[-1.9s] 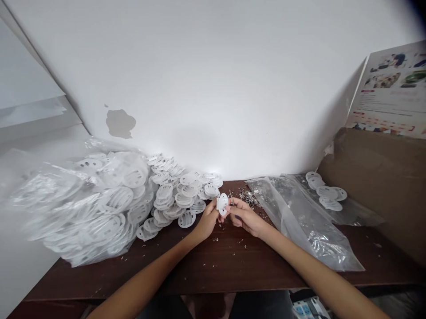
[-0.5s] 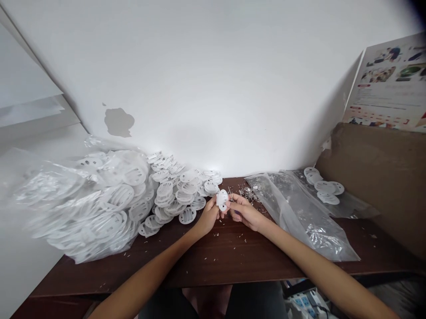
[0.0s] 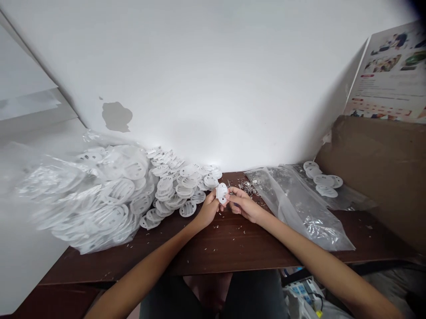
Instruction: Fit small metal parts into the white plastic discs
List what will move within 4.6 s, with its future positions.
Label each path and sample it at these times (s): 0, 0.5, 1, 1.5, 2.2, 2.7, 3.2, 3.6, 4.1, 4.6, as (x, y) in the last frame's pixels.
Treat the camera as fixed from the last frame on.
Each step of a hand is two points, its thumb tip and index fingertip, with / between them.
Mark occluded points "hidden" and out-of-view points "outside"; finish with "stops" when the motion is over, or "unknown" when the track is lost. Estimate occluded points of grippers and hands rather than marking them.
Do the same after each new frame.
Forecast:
white plastic disc: (222, 193) (222, 192) (222, 192) (225, 193) (225, 191) (223, 193) (216, 194) (210, 195) (211, 196) (214, 199)
small blue-handled screwdriver: (230, 189) (230, 187) (230, 187) (232, 187) (233, 188) (233, 188) (225, 194) (226, 199) (228, 201) (228, 203)
right hand: (227, 197)/(226, 195) (226, 196)/(227, 195) (227, 196)/(227, 195) (228, 197)/(230, 196) (228, 197)/(230, 193) (227, 195)/(227, 190) (228, 192)/(228, 194) (225, 198)/(225, 203) (226, 201)/(224, 204) (226, 203)/(226, 208)

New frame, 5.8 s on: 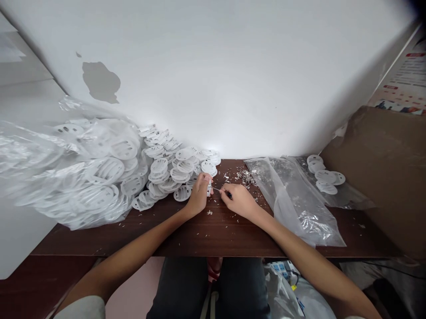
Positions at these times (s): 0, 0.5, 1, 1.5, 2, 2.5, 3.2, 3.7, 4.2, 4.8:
small blue-handled screwdriver: (223, 191) (223, 192) (221, 193) (224, 186) (223, 190) (222, 191) (222, 190) (222, 191) (221, 193) (231, 176)
left hand: (208, 176)/(211, 181) (207, 175)/(211, 182) (206, 176)/(212, 182) (204, 174)/(211, 179) (207, 176)/(216, 183) (207, 177)/(216, 184) (205, 176)/(214, 184) (205, 176)/(214, 183) (207, 178)/(214, 186) (223, 193)/(214, 172)
right hand: (222, 192)/(223, 197) (222, 192)/(222, 196) (221, 193)/(223, 198) (224, 187)/(225, 192) (222, 190)/(221, 194) (221, 191)/(222, 195) (222, 190)/(224, 195) (222, 190)/(223, 194) (222, 192)/(224, 197) (227, 179)/(230, 188)

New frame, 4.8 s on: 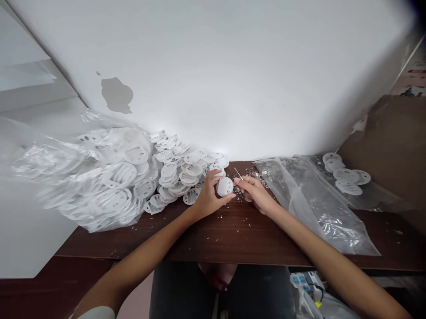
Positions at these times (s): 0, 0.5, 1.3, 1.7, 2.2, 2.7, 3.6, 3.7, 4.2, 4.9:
white plastic disc: (225, 186) (229, 185) (229, 197) (229, 198) (226, 192) (229, 188) (225, 189) (225, 188) (223, 191) (221, 193)
small blue-handled screwdriver: (240, 176) (242, 186) (237, 187) (238, 188) (238, 189) (249, 177) (238, 183) (238, 182) (236, 185) (242, 188)
left hand: (233, 194)/(222, 173) (226, 191)/(225, 177) (226, 193)/(228, 193) (226, 192)/(229, 193) (225, 193)/(226, 180) (232, 190)/(233, 182) (229, 187)/(231, 186) (229, 187)/(230, 185) (227, 189)/(226, 182) (226, 191)/(225, 186)
right hand: (236, 180)/(240, 189) (233, 188)/(233, 190) (230, 190)/(237, 198) (231, 189)/(238, 197) (230, 190)/(230, 192) (238, 178)/(243, 179) (244, 174)/(238, 180) (243, 174)/(238, 181) (239, 179)/(235, 184) (235, 185)/(231, 190)

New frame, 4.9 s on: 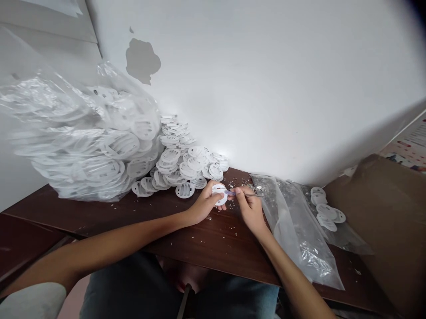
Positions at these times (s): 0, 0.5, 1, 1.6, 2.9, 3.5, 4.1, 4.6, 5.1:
white plastic disc: (219, 194) (213, 182) (214, 183) (225, 188) (226, 192) (227, 188) (225, 192) stops
small blue-handled screwdriver: (242, 195) (265, 177) (256, 175) (245, 174) (233, 180) (237, 176) (235, 179) stops
left hand: (225, 194)/(224, 189) (222, 181)/(218, 179) (220, 182)/(219, 177) (218, 190)/(226, 186) (219, 192)/(224, 189) (218, 190)/(224, 187) (214, 189)/(226, 187) (214, 191)/(225, 188) (219, 194)/(226, 193)
right hand: (237, 190)/(230, 195) (259, 171)/(249, 174) (237, 177)/(236, 179) (234, 175)/(230, 175) (225, 185)/(223, 184) (231, 179)/(228, 182) (226, 183)/(225, 187) stops

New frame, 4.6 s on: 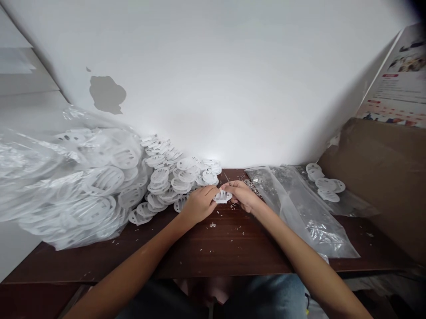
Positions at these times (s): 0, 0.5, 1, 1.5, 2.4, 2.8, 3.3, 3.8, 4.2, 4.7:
white plastic disc: (222, 197) (223, 197) (220, 198) (220, 198) (216, 190) (221, 195) (221, 195) (218, 193) (218, 194) (215, 189)
small blue-handled screwdriver: (228, 182) (229, 182) (228, 181) (228, 182) (233, 185) (237, 185) (235, 187) (225, 195) (233, 189) (228, 193)
left hand: (212, 199)/(222, 193) (217, 200)/(224, 198) (215, 201)/(221, 193) (215, 202)/(220, 197) (221, 189)/(221, 185) (226, 194)/(226, 191) (226, 194)/(225, 192) (225, 193)/(222, 193) (226, 191)/(224, 190) (218, 194)/(217, 190)
right hand: (221, 188)/(222, 191) (222, 190)/(222, 192) (220, 190)/(222, 192) (220, 191)/(222, 193) (242, 168)/(237, 174) (248, 167)/(245, 185) (244, 168)/(244, 186) (226, 178)/(230, 196) (247, 166)/(246, 186) (228, 177)/(230, 194)

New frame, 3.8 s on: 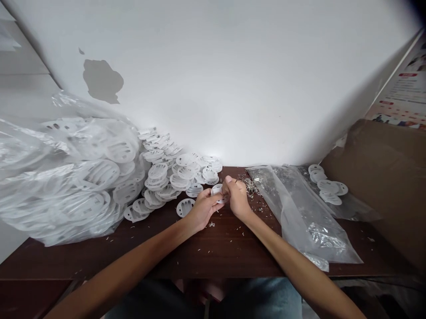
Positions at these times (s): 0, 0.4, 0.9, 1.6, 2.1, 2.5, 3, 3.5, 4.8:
small blue-handled screwdriver: (226, 194) (235, 188) (229, 193) (232, 184) (229, 192) (231, 193) (232, 193) (233, 192) hidden
left hand: (226, 193)/(222, 192) (227, 190)/(225, 188) (219, 193)/(217, 188) (223, 197)/(221, 181) (219, 197)/(221, 192) (219, 200)/(224, 191) (216, 198)/(226, 187) (215, 194)/(227, 187) (203, 201)/(207, 197)
right hand: (228, 177)/(231, 195) (251, 165)/(248, 185) (230, 176)/(231, 194) (224, 182)/(226, 189) (221, 184)/(224, 193) (224, 186)/(227, 190) (226, 185)/(230, 190) (227, 181)/(229, 188) unknown

